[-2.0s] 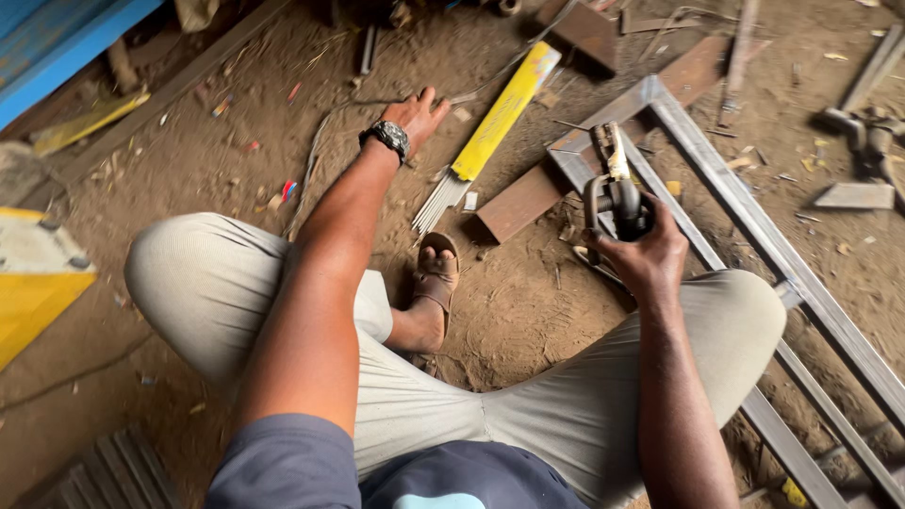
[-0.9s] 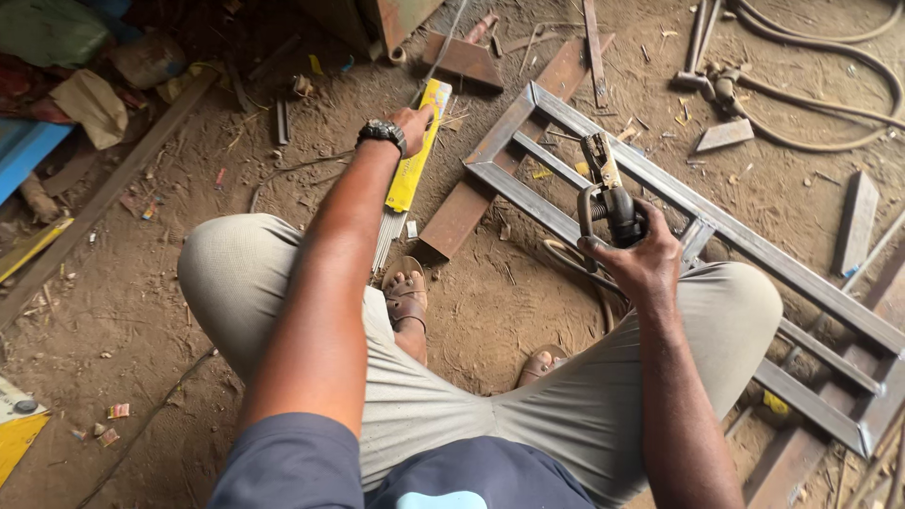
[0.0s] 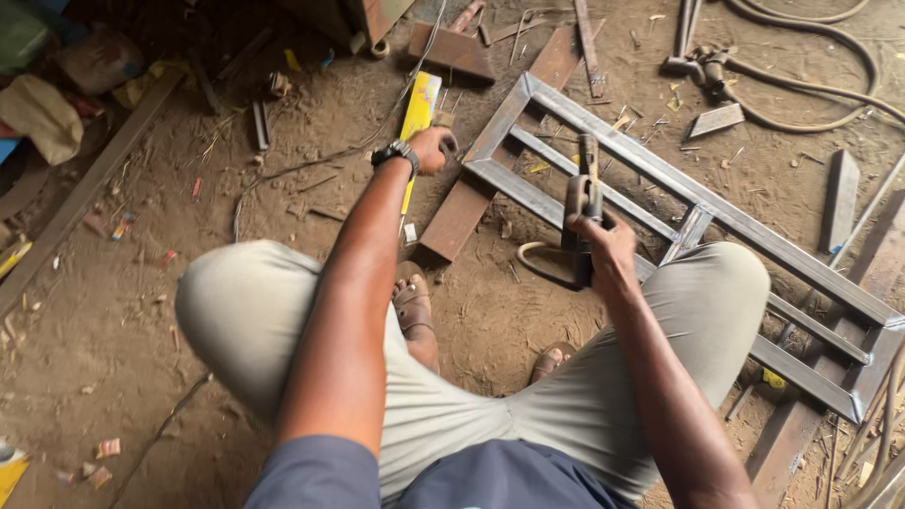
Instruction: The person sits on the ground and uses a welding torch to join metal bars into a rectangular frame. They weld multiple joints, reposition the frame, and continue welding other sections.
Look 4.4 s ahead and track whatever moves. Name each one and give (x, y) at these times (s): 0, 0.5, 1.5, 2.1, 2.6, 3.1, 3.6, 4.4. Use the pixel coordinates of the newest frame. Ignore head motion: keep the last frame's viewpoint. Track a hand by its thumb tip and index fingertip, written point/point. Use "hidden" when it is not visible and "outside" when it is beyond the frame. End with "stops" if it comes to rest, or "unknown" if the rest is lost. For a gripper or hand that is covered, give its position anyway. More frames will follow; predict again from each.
welding electrode holder with black handle: (587, 202) (601, 195) (596, 200) (584, 183) (571, 203) (557, 199) (549, 198) (542, 197)
thin welding rod: (458, 153) (515, 186) (413, 169) (422, 176) (428, 179) stops
left hand: (440, 155)/(457, 148) (503, 191)/(521, 184) (404, 170)/(387, 177) (401, 182)/(386, 185) (409, 183)/(394, 184) stops
right hand: (573, 224)/(582, 215) (636, 182)/(600, 173) (605, 195)/(590, 199) (576, 214)/(598, 180) (552, 246)/(598, 205) (538, 245)/(583, 199) (537, 247)/(575, 199) (530, 248)/(565, 198)

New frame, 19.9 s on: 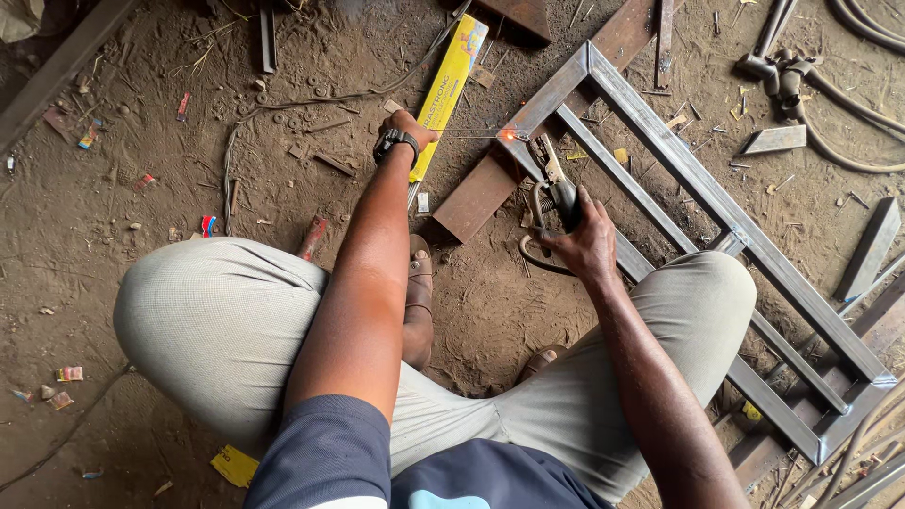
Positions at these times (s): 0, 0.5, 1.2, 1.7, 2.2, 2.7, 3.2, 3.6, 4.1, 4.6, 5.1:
welding electrode holder with black handle: (560, 185) (558, 185) (557, 185) (554, 185) (554, 182) (553, 183) (552, 184) (551, 182) (550, 183) (569, 207) (549, 184)
right hand: (534, 235)/(585, 188) (532, 236)/(582, 190) (531, 238)/(583, 187) (529, 236)/(580, 186) (528, 237)/(582, 184) (528, 234)/(578, 185) (528, 237)/(578, 185) (527, 232)/(578, 181) (525, 235)/(574, 182) (579, 196)/(564, 207) (533, 238)/(575, 185)

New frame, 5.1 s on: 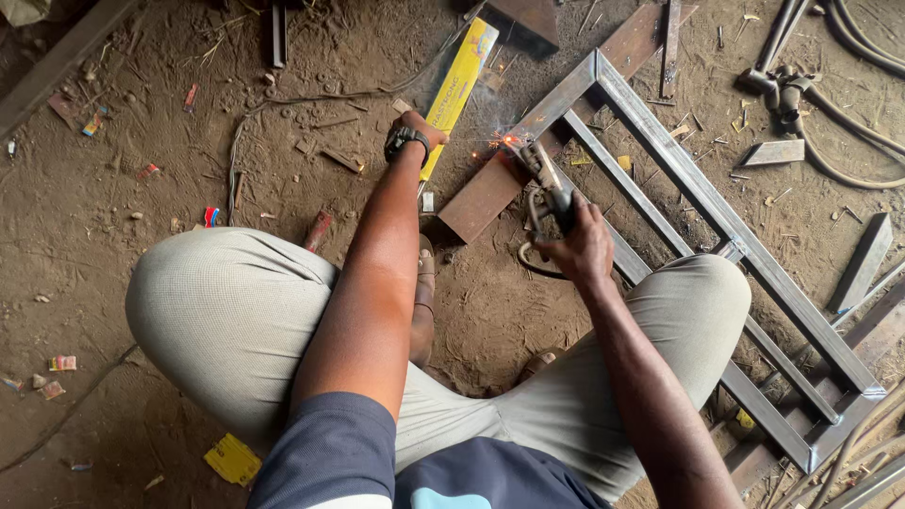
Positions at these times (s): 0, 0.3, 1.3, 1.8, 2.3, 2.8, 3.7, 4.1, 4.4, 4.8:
thin welding rod: (467, 140) (468, 140) (466, 138) (464, 140) (465, 141) (472, 156) stops
left hand: (447, 140)/(431, 130) (448, 143)/(431, 130) (450, 140)/(428, 138) (446, 139)/(429, 134) (448, 140)/(435, 134) (454, 166)/(436, 172) (456, 167)/(457, 182) (469, 163)/(461, 183) (466, 152)/(463, 174) (464, 153)/(461, 173)
right hand: (535, 242)/(578, 190) (532, 234)/(579, 192) (534, 228)/(581, 184) (529, 232)/(577, 189) (530, 232)/(576, 189) (531, 224)/(573, 184) (533, 216)/(556, 192) (531, 225)/(576, 187) (532, 225)/(574, 185) (535, 228)/(556, 197)

